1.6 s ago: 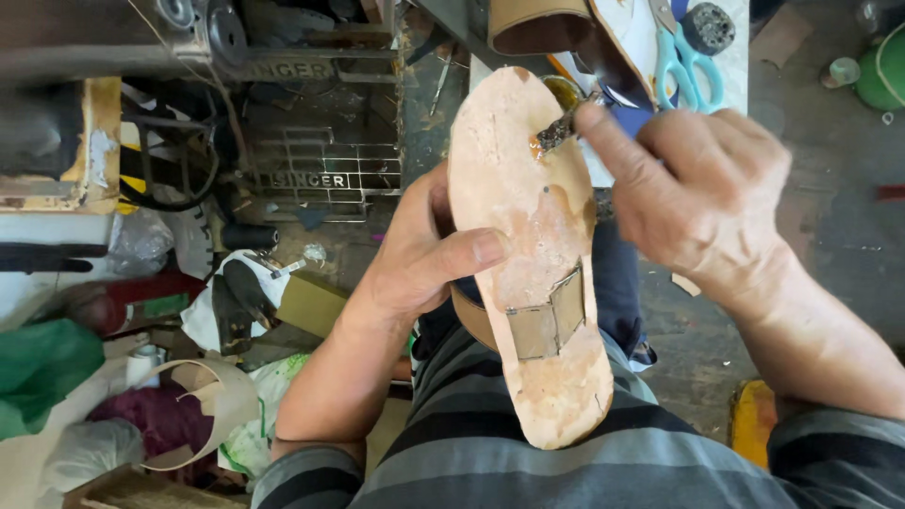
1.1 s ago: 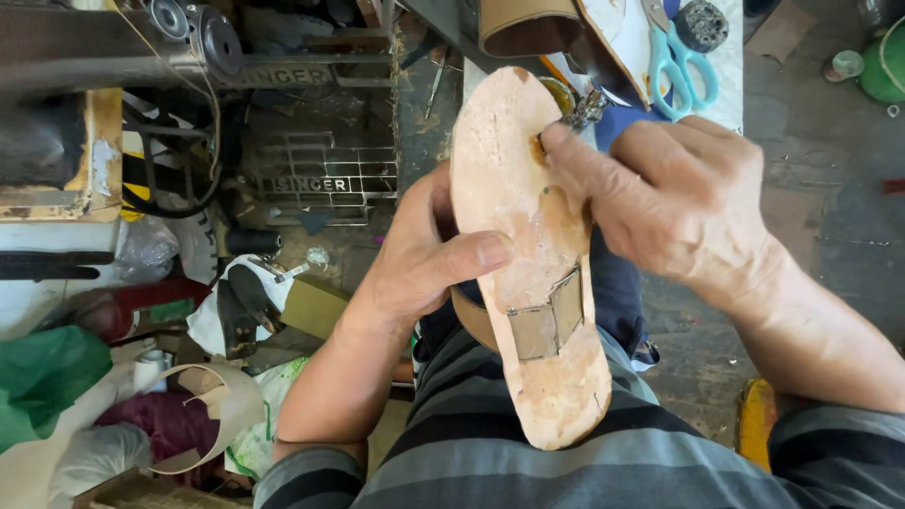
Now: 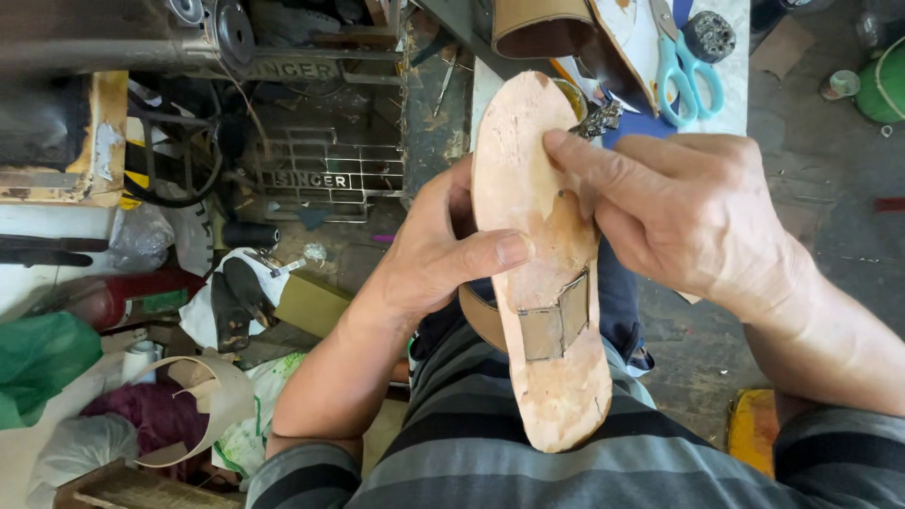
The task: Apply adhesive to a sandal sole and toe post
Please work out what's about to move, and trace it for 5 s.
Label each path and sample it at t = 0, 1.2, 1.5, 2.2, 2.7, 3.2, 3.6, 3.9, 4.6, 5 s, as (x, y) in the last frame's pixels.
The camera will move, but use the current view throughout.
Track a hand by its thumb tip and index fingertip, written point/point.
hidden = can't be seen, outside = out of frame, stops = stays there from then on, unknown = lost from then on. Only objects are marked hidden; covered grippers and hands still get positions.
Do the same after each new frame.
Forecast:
tan sandal with glued sole and dark braided toe post: (542, 259) (512, 253) (467, 263) (407, 270) (478, 314) (502, 338) stops
left hand: (519, 244)/(542, 169) (478, 249)/(517, 166) (396, 243)/(431, 195) (414, 221)/(429, 191) (450, 272)/(455, 260) (479, 286)/(488, 272) (489, 293)/(494, 278) stops
right hand: (601, 168)/(558, 137) (621, 153)/(583, 101) (633, 110)/(584, 87) (622, 117)/(597, 98) (607, 153)/(590, 133) (557, 278)/(524, 246) (574, 253)/(538, 240) (578, 250)/(548, 219) (571, 281)/(533, 267) (556, 317)/(512, 291)

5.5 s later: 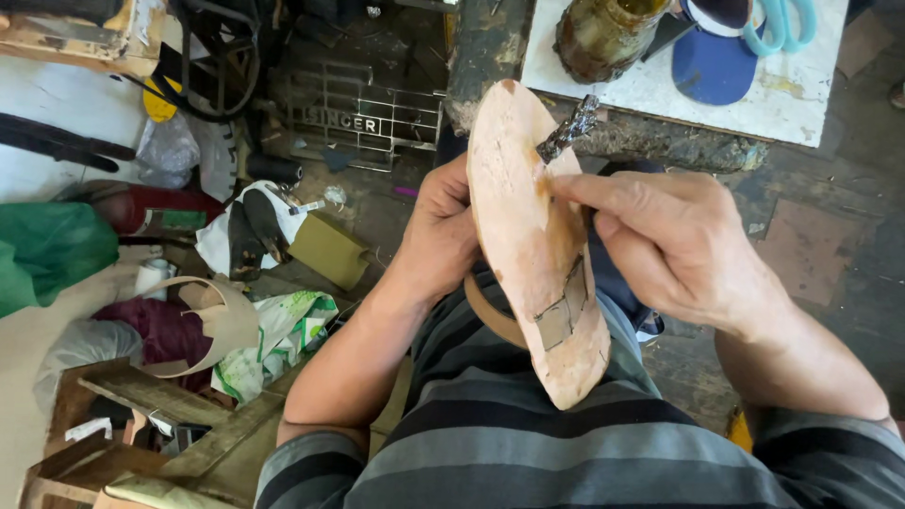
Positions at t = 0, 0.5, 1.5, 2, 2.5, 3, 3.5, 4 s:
tan sandal with glued sole and dark braided toe post: (534, 245) (532, 245) (519, 249) stops
left hand: (522, 194)/(531, 174) (518, 196)/(527, 176) (503, 196)/(513, 180) (490, 194)/(495, 195) (490, 202)/(489, 214) (490, 193)/(500, 192) stops

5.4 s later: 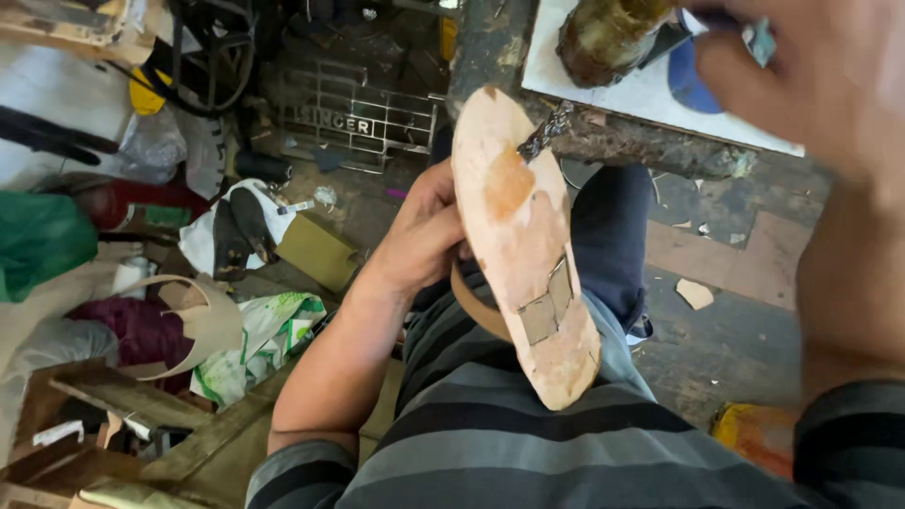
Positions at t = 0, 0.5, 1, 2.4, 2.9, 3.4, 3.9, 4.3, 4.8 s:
left hand: (492, 211)/(505, 198) (491, 247)/(517, 193) (484, 243)/(512, 217) (492, 241)/(531, 191) (491, 245)/(524, 197) (497, 246)/(522, 202) (491, 247)/(524, 197) (500, 243)/(532, 197) (492, 246)/(519, 204)

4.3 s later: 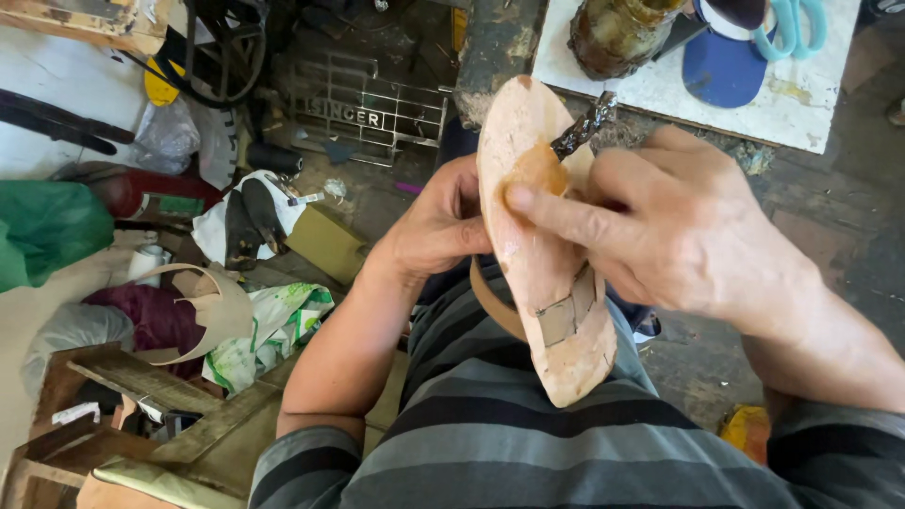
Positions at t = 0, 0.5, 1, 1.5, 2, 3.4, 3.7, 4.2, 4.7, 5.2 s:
left hand: (503, 235)/(538, 190) (495, 239)/(524, 197) (503, 237)/(533, 195) (507, 234)/(537, 192) (496, 238)/(529, 196) (491, 245)/(526, 199) (490, 246)/(531, 181) (499, 243)/(538, 169) (513, 238)/(548, 189) (500, 243)/(537, 177)
right hand: (580, 215)/(516, 192) (584, 242)/(534, 237) (614, 205)/(567, 167) (607, 190)/(559, 145) (558, 226)/(509, 221) (618, 168)/(565, 134) (638, 154)/(601, 94) (681, 121)/(634, 83) (615, 170)/(584, 139) (675, 124)/(637, 80)

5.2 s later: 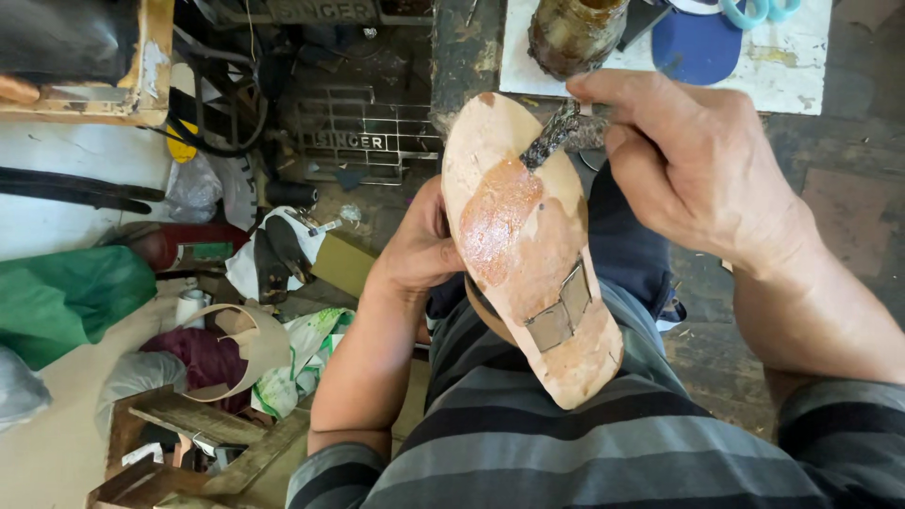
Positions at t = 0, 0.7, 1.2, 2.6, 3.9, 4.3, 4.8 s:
left hand: (477, 259)/(509, 188) (475, 254)/(506, 186) (476, 252)/(504, 195) (480, 255)/(508, 208) (484, 252)/(518, 217) (479, 245)/(502, 194) (469, 251)/(483, 175)
right hand: (630, 120)/(583, 83) (609, 183)/(578, 129) (595, 196)/(566, 147) (613, 198)/(572, 164) (522, 369)/(481, 227) (522, 329)/(540, 193) (551, 282)/(540, 187)

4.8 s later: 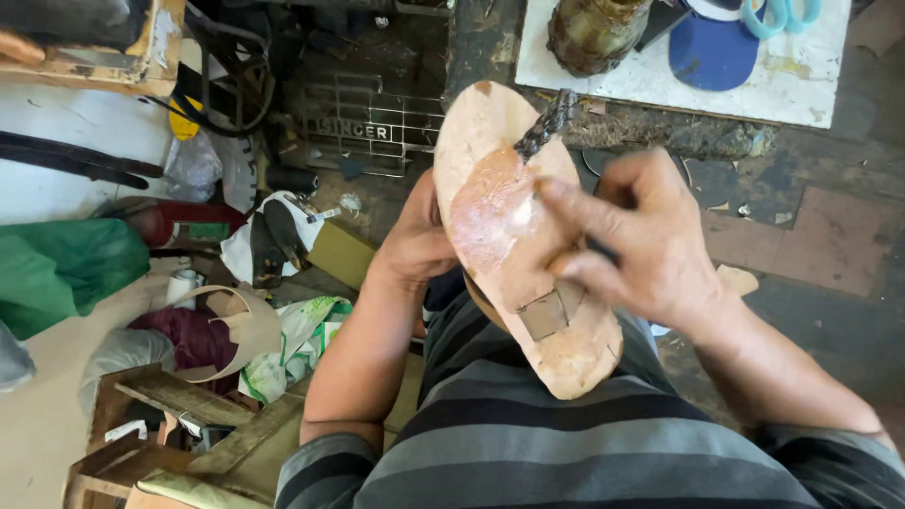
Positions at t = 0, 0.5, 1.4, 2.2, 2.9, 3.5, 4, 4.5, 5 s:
tan sandal with glued sole and dark braided toe post: (522, 239) (529, 244) (529, 242) (531, 242) (532, 241) (558, 228) outside outside outside
left hand: (476, 242)/(493, 167) (480, 249)/(512, 180) (483, 243)/(513, 171) (483, 246)/(514, 190) (494, 239)/(515, 195) (521, 221)/(535, 185) outside outside outside
right hand: (556, 277)/(552, 181) (575, 245)/(563, 196) (558, 261)/(555, 202) (553, 254)/(554, 207) (546, 264)/(566, 174) (634, 152)/(615, 113) (824, 33)/outside outside outside

